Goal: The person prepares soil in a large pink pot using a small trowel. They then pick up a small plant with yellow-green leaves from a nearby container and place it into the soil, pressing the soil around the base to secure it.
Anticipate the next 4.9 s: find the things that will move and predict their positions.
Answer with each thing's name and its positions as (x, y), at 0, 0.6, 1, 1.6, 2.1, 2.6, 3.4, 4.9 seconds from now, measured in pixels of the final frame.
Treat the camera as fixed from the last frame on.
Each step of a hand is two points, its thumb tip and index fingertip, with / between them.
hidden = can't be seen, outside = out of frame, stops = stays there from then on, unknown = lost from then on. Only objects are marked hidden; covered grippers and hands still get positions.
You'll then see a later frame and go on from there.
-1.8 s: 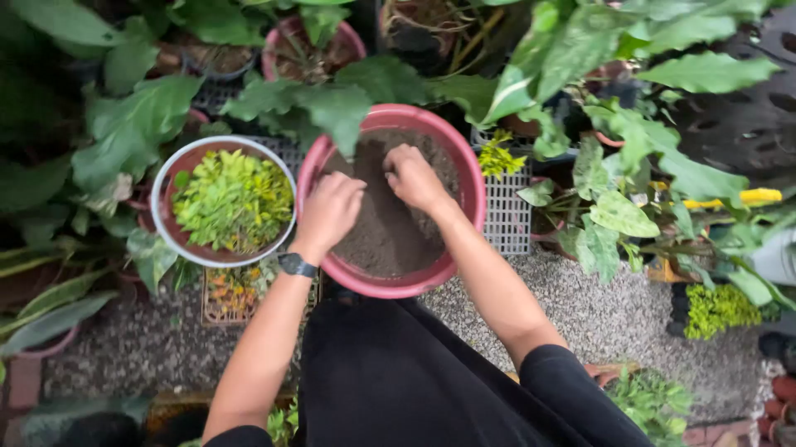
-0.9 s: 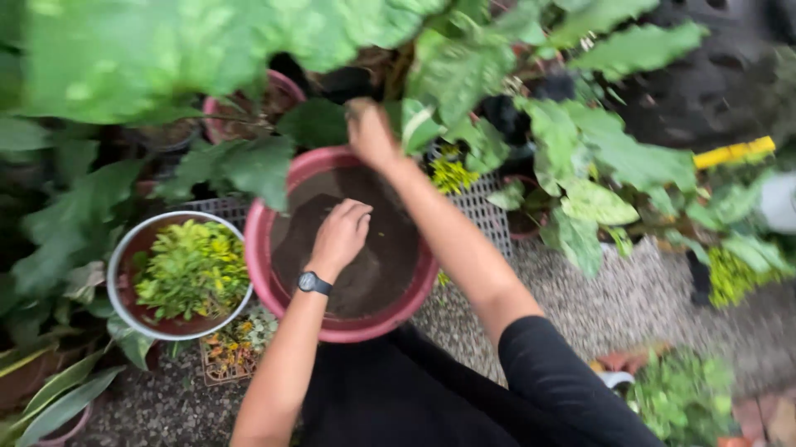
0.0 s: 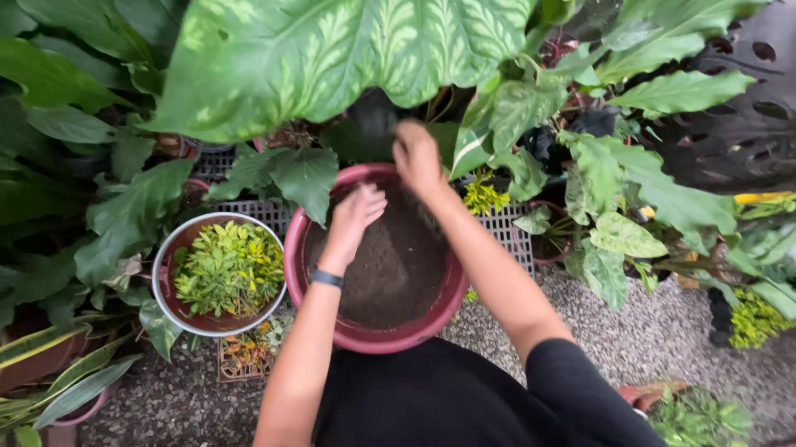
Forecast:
folded stack of black plastic nursery bags: (377, 124) (389, 230) (411, 249) (392, 259) (401, 254) (384, 260) (383, 255) (392, 264)
single small black plastic nursery bag: hidden hidden hidden hidden (396, 267) (384, 267) (381, 250) (370, 255)
left hand: (372, 195)/(378, 189) (387, 231)/(394, 226) (401, 246)/(397, 249) (380, 260)/(375, 245) (387, 256)/(383, 248) (374, 265)/(372, 260) (379, 268)/(379, 255) (369, 263)/(380, 243)
right hand: (399, 143)/(393, 129) (414, 229)/(418, 218) (423, 229)/(426, 218) (395, 254)/(401, 248) (399, 252)/(408, 251) (396, 259)/(398, 244) (390, 234)/(382, 248) (375, 264)/(368, 258)

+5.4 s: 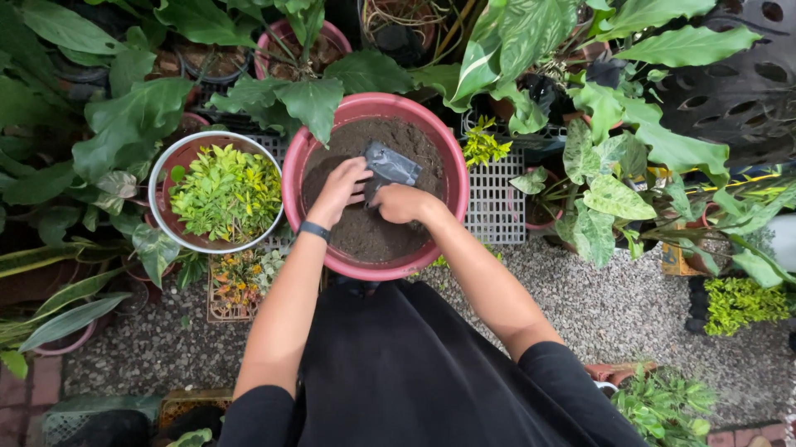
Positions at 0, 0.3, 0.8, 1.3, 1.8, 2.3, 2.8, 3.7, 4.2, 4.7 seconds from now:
single small black plastic nursery bag: (372, 190) (367, 186) (374, 174) (371, 179) (374, 181) (377, 182) (348, 193) (373, 208) (375, 205) (374, 197)
left hand: (360, 171)/(362, 157) (363, 175)/(369, 170) (364, 183)/(366, 159) (360, 185)/(364, 162) (365, 187)/(370, 169) (369, 189)/(369, 165) (338, 182)/(336, 171) (350, 209)/(356, 198) (358, 203)/(361, 191) (361, 198)/(363, 184)
right hand: (387, 207)/(373, 209) (353, 218)/(363, 203) (377, 160)/(387, 170) (374, 169)/(372, 176) (384, 181)/(368, 178) (380, 164)/(376, 178) (344, 175)/(346, 193) (381, 249)/(388, 214) (398, 235)/(390, 222) (363, 203)/(366, 189)

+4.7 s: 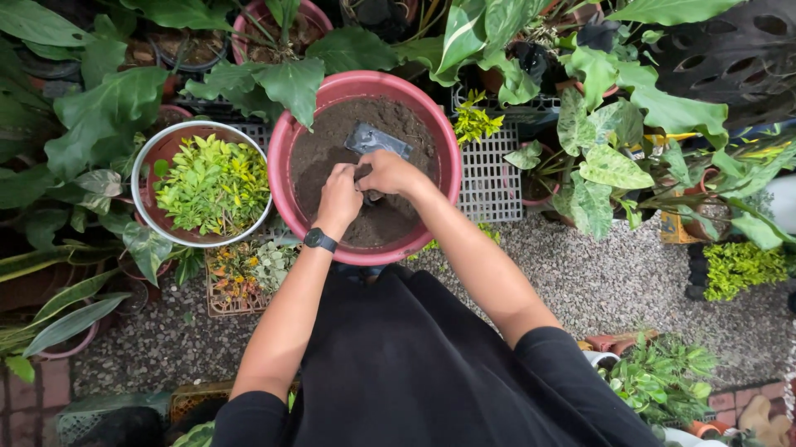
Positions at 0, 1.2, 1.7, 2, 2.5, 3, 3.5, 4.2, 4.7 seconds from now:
right hand: (357, 191)/(359, 176) (353, 247)/(339, 237) (375, 227)/(374, 204) (383, 230)/(372, 215) (366, 176)/(370, 163) (379, 181)/(374, 177) (389, 171)/(380, 160) (369, 220)/(371, 213) (373, 243)/(368, 228)

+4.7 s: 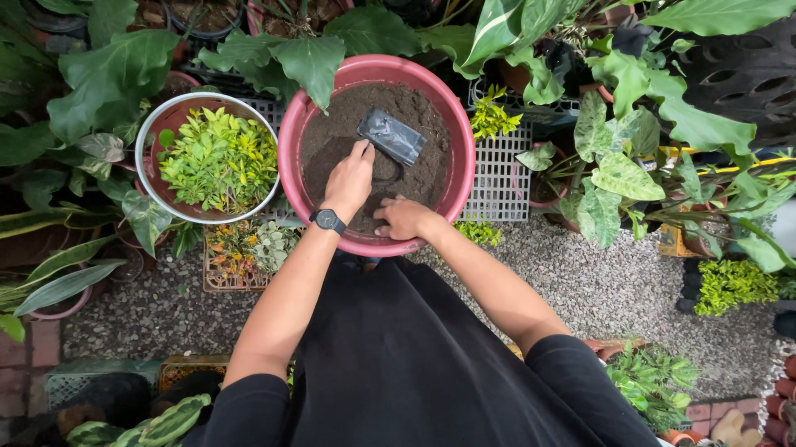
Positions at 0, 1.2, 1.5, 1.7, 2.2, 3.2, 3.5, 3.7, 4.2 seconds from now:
left hand: (360, 170)/(368, 146) (365, 171)/(372, 148) (364, 170)/(370, 147) (365, 168)/(373, 146) (365, 167)/(372, 145) (365, 171)/(357, 177) stops
right hand: (378, 233)/(373, 217) (382, 171)/(376, 158) (392, 166)/(384, 162) (385, 160)/(384, 159) (373, 162)/(376, 161) (373, 228)/(381, 199) (388, 227)/(382, 215) (386, 198)/(383, 189) (381, 173)/(371, 165)

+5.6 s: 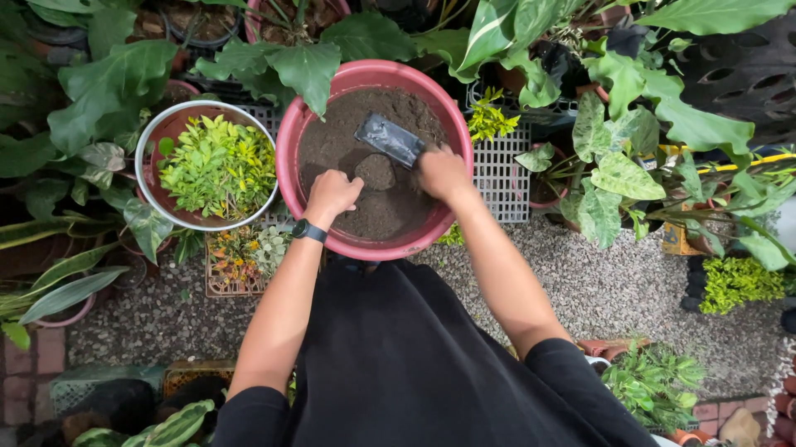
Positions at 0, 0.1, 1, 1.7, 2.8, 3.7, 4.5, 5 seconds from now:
left hand: (359, 180)/(349, 197) (362, 176)/(351, 193) (377, 171)/(372, 171) (354, 176)/(344, 182) (353, 177)/(346, 181) (353, 175)/(349, 174) (355, 173)/(354, 158) (354, 173)/(348, 173)
right hand: (416, 168)/(418, 159) (412, 170)/(422, 169) (405, 175)/(399, 167) (386, 165)/(388, 166) (392, 232)/(384, 229) (380, 166)/(373, 152) (379, 228)/(397, 204) (382, 200)/(370, 179)

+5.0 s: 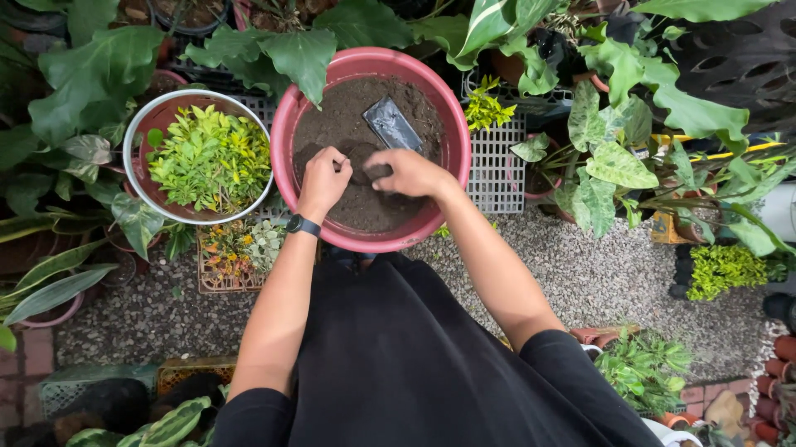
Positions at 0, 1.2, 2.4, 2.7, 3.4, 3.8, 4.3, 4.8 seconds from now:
left hand: (348, 162)/(342, 162) (346, 157)/(335, 164) (336, 165)/(329, 171) (346, 167)/(337, 171) (343, 163)/(344, 153) (350, 163)/(343, 153) (352, 163)/(342, 168) (354, 171)/(354, 179)
right hand: (377, 189)/(365, 168) (399, 161)/(406, 153) (388, 157)/(396, 161) (380, 155)/(386, 160) (379, 149)/(376, 147) (380, 156)/(374, 146) (382, 148)/(378, 132) (375, 153)/(363, 143)

